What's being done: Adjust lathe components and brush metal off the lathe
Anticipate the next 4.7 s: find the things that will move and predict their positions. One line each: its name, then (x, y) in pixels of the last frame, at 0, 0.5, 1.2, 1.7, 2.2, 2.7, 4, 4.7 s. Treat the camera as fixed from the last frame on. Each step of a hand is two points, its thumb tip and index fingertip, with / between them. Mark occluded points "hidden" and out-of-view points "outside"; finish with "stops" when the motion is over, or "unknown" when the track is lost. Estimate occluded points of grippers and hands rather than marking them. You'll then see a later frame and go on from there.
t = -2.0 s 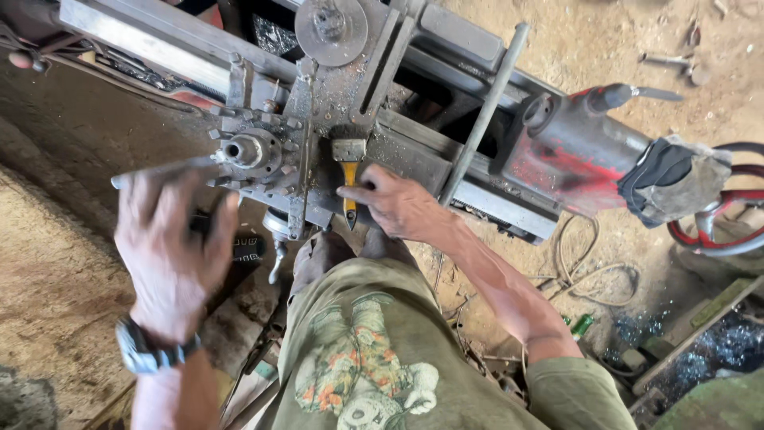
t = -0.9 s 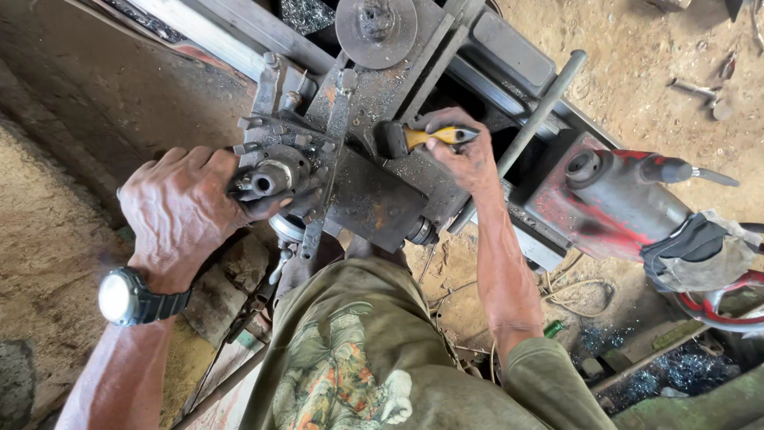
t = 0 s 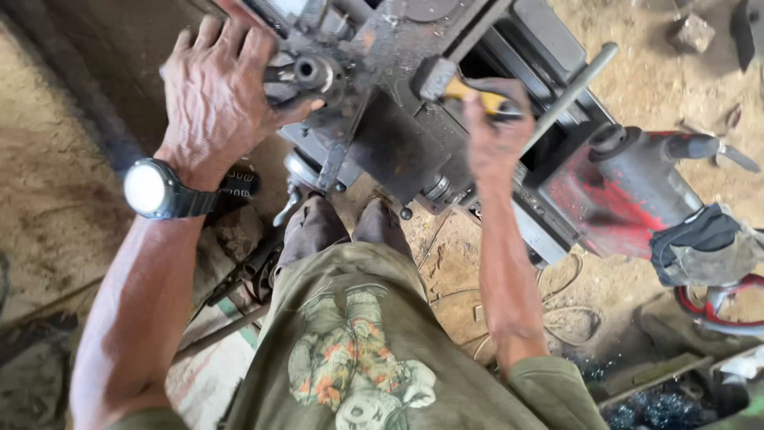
yellow-handled paintbrush: (466, 92) (423, 169) (352, 187) (275, 191) (268, 152) (238, 165) (382, 172) (382, 172)
steel tool post locking lever: (265, 74) (240, 70) (240, 70) (240, 70) (240, 70) (240, 70) (196, 88) (345, 122)
square steel tool post with bolts: (320, 81) (320, 81) (320, 81) (320, 81) (320, 81) (320, 81) (294, 93) (321, 90)
left hand: (326, 100)/(263, 39) (313, 206)/(295, 188) (282, 239)/(275, 217) (283, 197)/(280, 186) (279, 155)/(269, 142) (236, 160)/(235, 154) (357, 177)/(329, 150) (346, 178)/(340, 168)
right hand: (456, 105)/(461, 98) (417, 175)/(425, 164) (350, 196)/(362, 193) (296, 245)/(308, 223) (311, 245)/(318, 240) (342, 254)/(348, 250) (247, 122)/(252, 46) (357, 149)/(347, 114)

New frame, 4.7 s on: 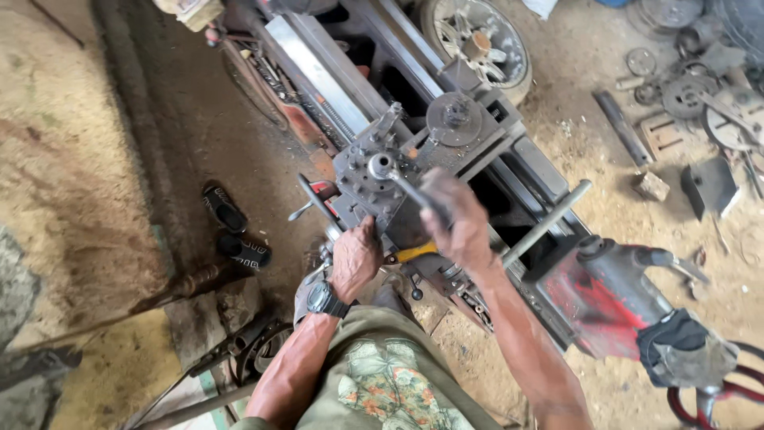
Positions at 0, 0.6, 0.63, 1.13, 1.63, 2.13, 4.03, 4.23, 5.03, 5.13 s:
steel tool post locking lever: (415, 193) (355, 89) (355, 89) (355, 89) (328, 217) (373, 138) (351, 169) (340, 175) (324, 173) (326, 171)
square steel tool post with bolts: (376, 179) (372, 173) (371, 179) (375, 169) (377, 163) stops
left hand: (379, 250)/(375, 241) (341, 235)/(348, 219) (335, 230)/(343, 220) (321, 160)/(338, 159) (220, 210)/(221, 191) outside unknown
right hand: (411, 217)/(406, 193) (410, 143)/(417, 165) (413, 158)/(422, 179) (351, 146)/(369, 125) (313, 226)/(327, 228) (359, 146)/(406, 140) (365, 167)/(379, 201) (349, 177)/(364, 207) (368, 172)/(363, 202) (370, 173)/(363, 198)

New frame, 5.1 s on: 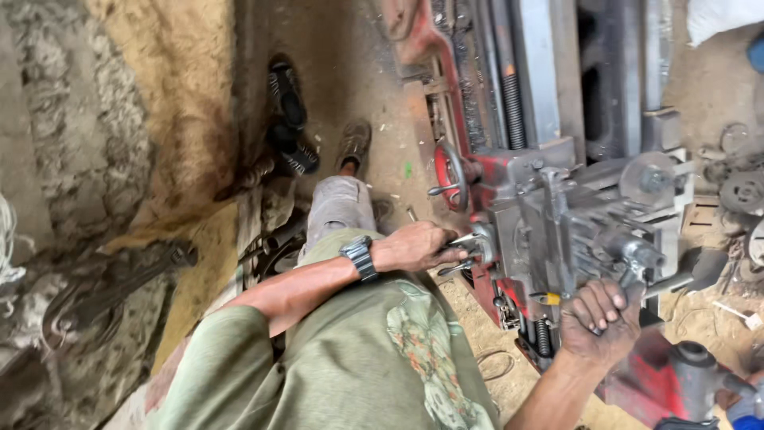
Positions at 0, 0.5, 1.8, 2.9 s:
steel tool post locking lever: (622, 287) (622, 277) (650, 275) (650, 275)
adjustable wrench: (454, 244) (491, 227) (581, 214) (647, 307)
left hand: (468, 256)/(446, 255) (502, 252)/(476, 245) (584, 231)/(566, 225) (567, 272)/(612, 220)
right hand: (645, 297)/(620, 311) (636, 289)/(599, 279) (554, 296)/(524, 284) (629, 283)/(640, 270)

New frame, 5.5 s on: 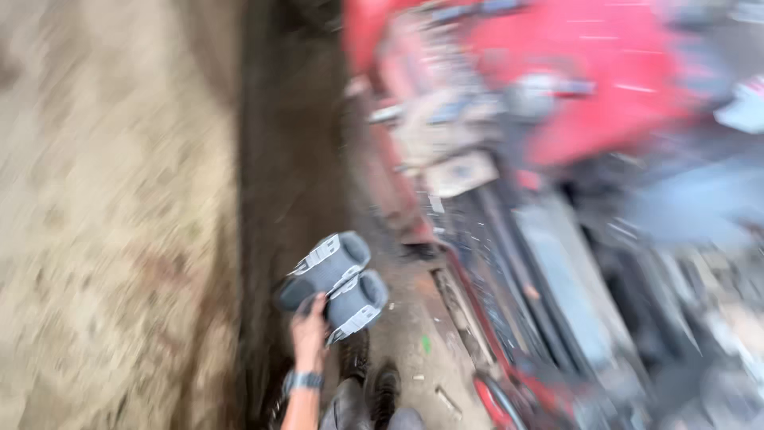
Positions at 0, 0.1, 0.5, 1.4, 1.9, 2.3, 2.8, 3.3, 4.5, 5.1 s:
pair of grey AIR slide sandals: (334, 289) (340, 277) outside outside outside outside stops

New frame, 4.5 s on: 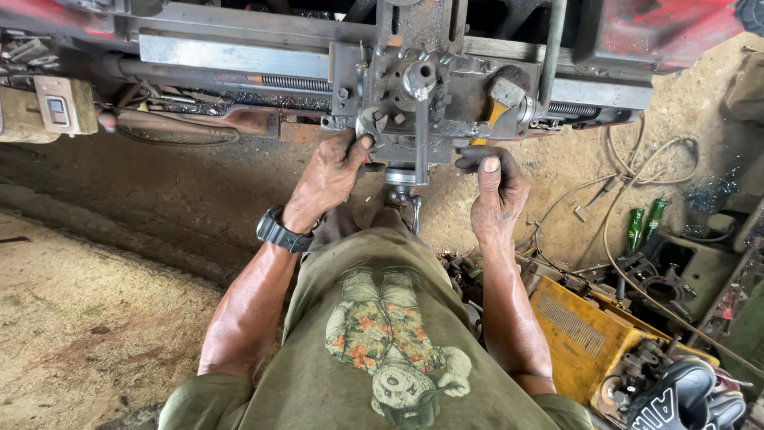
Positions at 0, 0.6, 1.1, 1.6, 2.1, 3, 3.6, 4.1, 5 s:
adjustable wrench: (361, 134) (362, 151) (369, 161) (374, 187) (351, 147) (395, 154) (406, 155) (414, 132) (407, 131)
left hand: (366, 147)/(361, 168) (346, 185)/(343, 209) (365, 243)/(390, 244) (401, 214)/(424, 233) (342, 173)/(326, 195) (398, 177)/(414, 201) (391, 174)/(371, 199) (416, 147)/(383, 140) (407, 154)/(388, 151)
right hand: (493, 162)/(465, 160) (375, 237)/(337, 189) (375, 242)/(381, 207) (381, 251)/(349, 194) (388, 149)/(398, 166) (384, 164)/(393, 177) (436, 150)/(421, 187) (442, 128)/(420, 151) (439, 131)/(419, 149)

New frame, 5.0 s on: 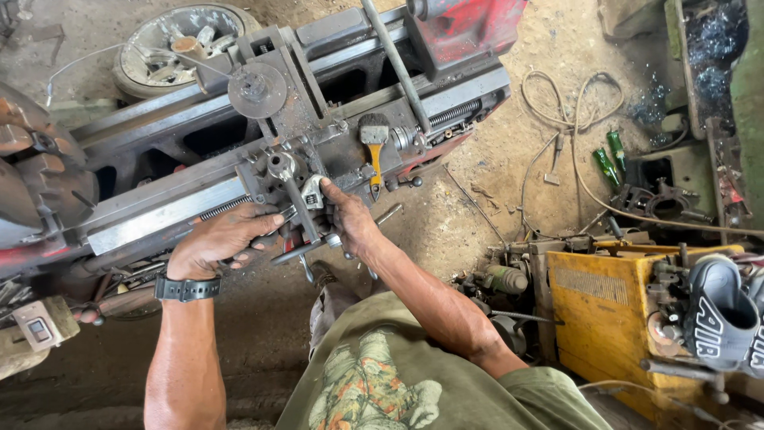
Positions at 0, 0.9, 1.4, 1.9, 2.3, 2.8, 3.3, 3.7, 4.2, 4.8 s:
adjustable wrench: (296, 205) (375, 181) (326, 181) (346, 176) (298, 255) (246, 222) (245, 227) (254, 253) (277, 248) (262, 274)
left hand: (287, 226)/(285, 228) (284, 244)/(254, 224) (280, 216)/(270, 216) (273, 230)/(262, 228) (302, 263)/(320, 272) (262, 225)/(250, 228) (261, 224)/(261, 236) (260, 237)/(273, 253) (280, 258)/(298, 271) (272, 289)/(286, 307)
right hand: (329, 191)/(324, 212) (361, 203)/(377, 203) (307, 204)/(319, 190) (334, 198)/(344, 188) (305, 255)/(311, 256) (341, 203)/(345, 178) (341, 202)/(345, 180) (343, 202)/(345, 181) (341, 204)/(344, 183) (340, 210)/(359, 185)

